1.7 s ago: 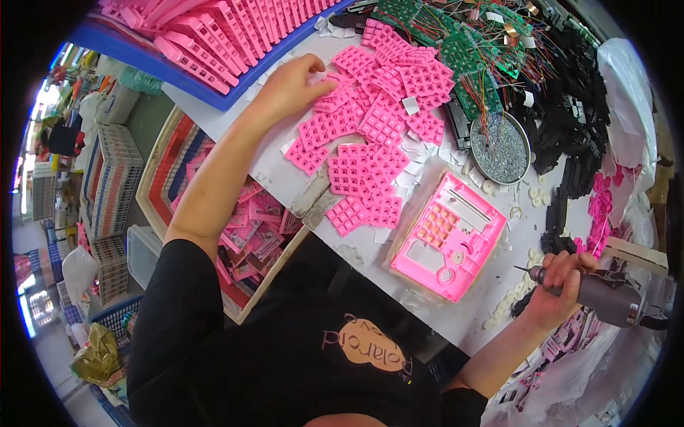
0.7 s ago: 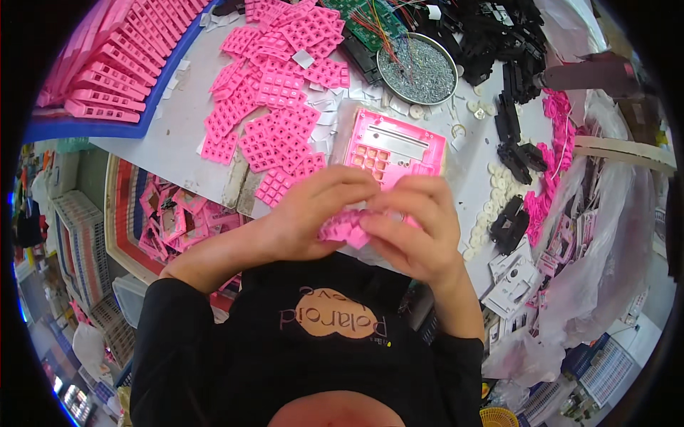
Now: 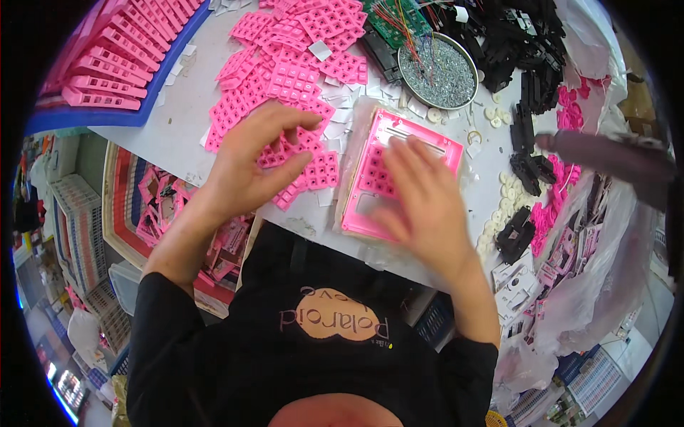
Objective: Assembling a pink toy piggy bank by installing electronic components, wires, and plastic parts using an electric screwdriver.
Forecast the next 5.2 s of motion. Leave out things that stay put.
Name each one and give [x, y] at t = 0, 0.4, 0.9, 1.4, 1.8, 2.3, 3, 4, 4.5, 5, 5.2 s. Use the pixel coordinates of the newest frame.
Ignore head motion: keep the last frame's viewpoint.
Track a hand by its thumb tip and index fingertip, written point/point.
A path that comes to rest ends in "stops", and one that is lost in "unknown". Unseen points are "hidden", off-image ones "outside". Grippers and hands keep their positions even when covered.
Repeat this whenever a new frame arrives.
brown-backed circuit board with wires: hidden hidden outside [431, 82] [382, 150] [332, 132] [355, 163] [380, 224] [394, 175] [389, 170] [387, 168]
left hand: [298, 156]/[315, 121] outside outside [395, 99]/[396, 99] [353, 171]/[363, 126] [332, 141]/[349, 112] [350, 181]/[374, 167] [354, 272]/[371, 245] [316, 263]/[336, 221] [362, 238]/[376, 190] [357, 236]/[372, 189]
right hand: [374, 213]/[391, 153] [354, 239]/[375, 166] [352, 239]/[372, 170] [429, 166]/[433, 97] [408, 161]/[395, 133] [466, 150]/[447, 142] [455, 189]/[446, 186] [405, 231]/[402, 205] [408, 172]/[399, 149] [384, 205]/[389, 174] [396, 202]/[394, 174]

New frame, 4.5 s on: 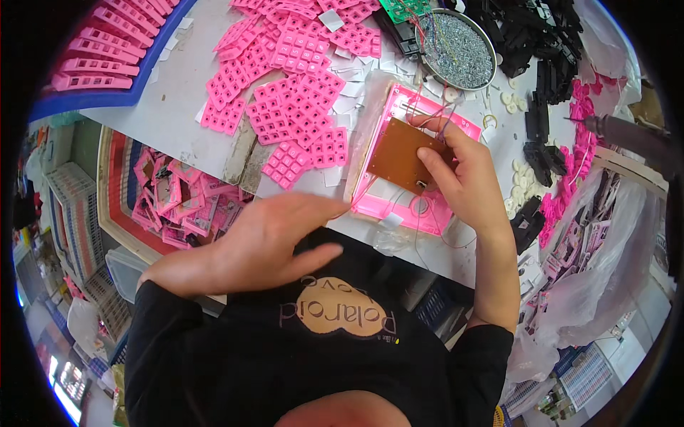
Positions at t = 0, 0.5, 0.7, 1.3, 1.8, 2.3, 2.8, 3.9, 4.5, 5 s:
gray electric screwdriver: [636, 139] [636, 139] [636, 139] [635, 184] [619, 201] [600, 259] [599, 230] [588, 232] [543, 230] [534, 214]
left hand: [322, 249]/[346, 203] [371, 221]/[388, 171] [366, 220]/[384, 170] [480, 56]/[474, 47] [472, 109]/[468, 105] [433, 174]/[432, 169] [468, 44]/[460, 40] [407, 163]/[410, 157] [454, 48]/[449, 46] [464, 32]/[459, 32]
right hand: [423, 153]/[414, 128] [396, 187]/[403, 154] [409, 185]/[409, 154] [616, 151]/[609, 123] [592, 167]/[598, 131] [566, 250]/[578, 193] [553, 196]/[569, 164] [537, 209]/[548, 161] [452, 200]/[471, 169] [420, 187]/[440, 164]

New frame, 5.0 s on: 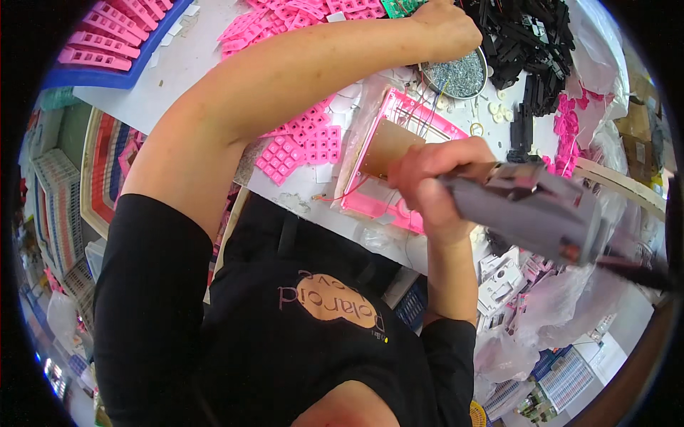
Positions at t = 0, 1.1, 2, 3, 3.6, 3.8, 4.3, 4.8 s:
gray electric screwdriver: [518, 211] [595, 247] [567, 257] [551, 269] [562, 262] [559, 257] [536, 222] [505, 158]
left hand: [460, 44]/[454, 44] [467, 45]/[458, 41] [366, 188]/[371, 178] [367, 199]/[362, 188] [371, 181]/[378, 175] [369, 186]/[378, 178] [360, 171]/[355, 165] [353, 149]/[339, 146]
right hand: [416, 183]/[434, 164] [551, 231]/[556, 191] [532, 268]/[548, 221] [495, 291]/[516, 228] [529, 273]/[540, 225] [520, 276]/[536, 225] [474, 204]/[496, 169] [407, 118]/[431, 111]

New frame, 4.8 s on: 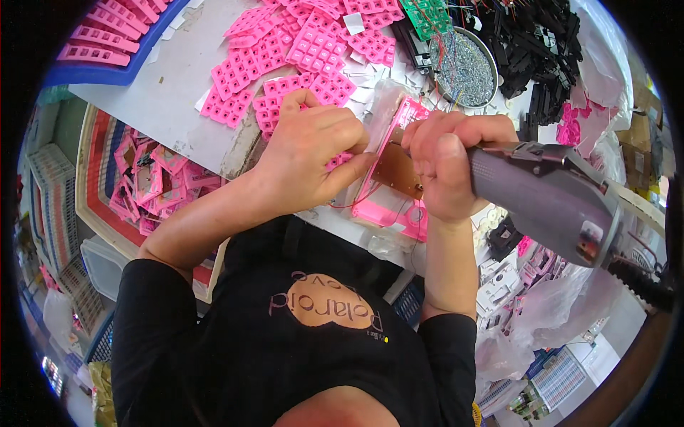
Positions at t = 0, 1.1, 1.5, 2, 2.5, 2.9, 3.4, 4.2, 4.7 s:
gray electric screwdriver: [529, 190] [590, 251] [619, 178] stops
left hand: [366, 157]/[354, 154] [391, 231]/[407, 215] [372, 214]/[384, 212] [379, 199]/[389, 176] [366, 191]/[369, 186] [365, 195]/[369, 188] [375, 195]/[379, 187] [373, 189]/[388, 178] [377, 167]/[387, 148]
right hand: [429, 134]/[453, 128] [564, 211]/[573, 185] [483, 221]/[508, 188] [391, 195]/[391, 187] [398, 193]/[400, 182] [393, 197]/[397, 190] [391, 204]/[398, 188] [386, 214]/[388, 197] [386, 221]/[382, 200]

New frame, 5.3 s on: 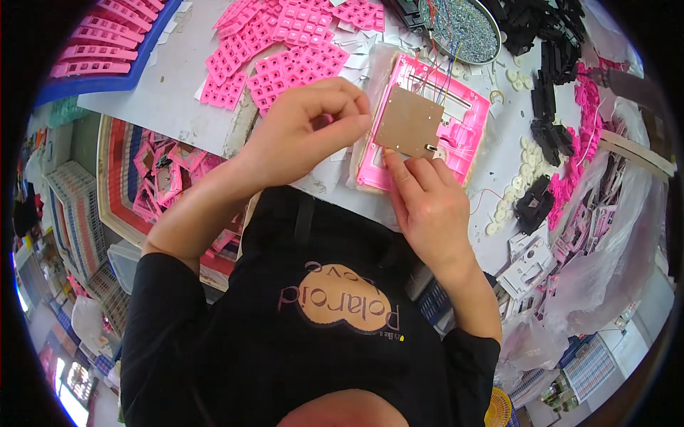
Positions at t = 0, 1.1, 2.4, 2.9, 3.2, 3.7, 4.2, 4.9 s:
left hand: [357, 126]/[348, 137] [388, 123]/[399, 135] [413, 185]/[421, 183] [441, 183]/[459, 169] [403, 206]/[421, 196] [394, 210]/[429, 204] [402, 212]/[429, 204] [438, 86]/[442, 78]
right hand: [396, 187]/[389, 154] [409, 197]/[394, 156] [443, 184]/[437, 160] [419, 222]/[427, 216] [436, 212]/[441, 203] [435, 215]/[442, 200] [441, 94]/[453, 105] [471, 112]/[473, 88]

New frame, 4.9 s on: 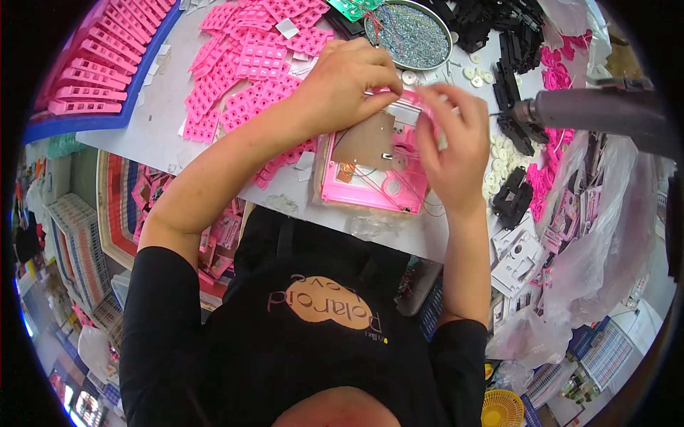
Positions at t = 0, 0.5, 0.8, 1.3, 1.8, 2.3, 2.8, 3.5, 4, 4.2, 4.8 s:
black plastic latch housing: [513, 197] [513, 197] [513, 197] [513, 197] [513, 197] [513, 197] [513, 197] [513, 197] [513, 197] [512, 196] [437, 153]
left hand: [391, 97]/[394, 89] [394, 96]/[394, 89] [389, 107]/[387, 101] [395, 130]/[399, 126] [391, 107]/[389, 104] [391, 110]/[384, 103] [396, 126]/[394, 118] [389, 89]/[387, 79] [355, 124]/[361, 115] [354, 124]/[364, 113] [359, 117]/[365, 105]
right hand: [423, 116]/[419, 93] [412, 116]/[414, 109] [405, 143]/[407, 140] [403, 153]/[408, 150] [410, 129]/[416, 124] [412, 139]/[412, 128] [410, 163]/[408, 141] [410, 145]/[415, 121] [466, 155]/[486, 139] [499, 210]/[524, 193] [466, 176]/[458, 144]

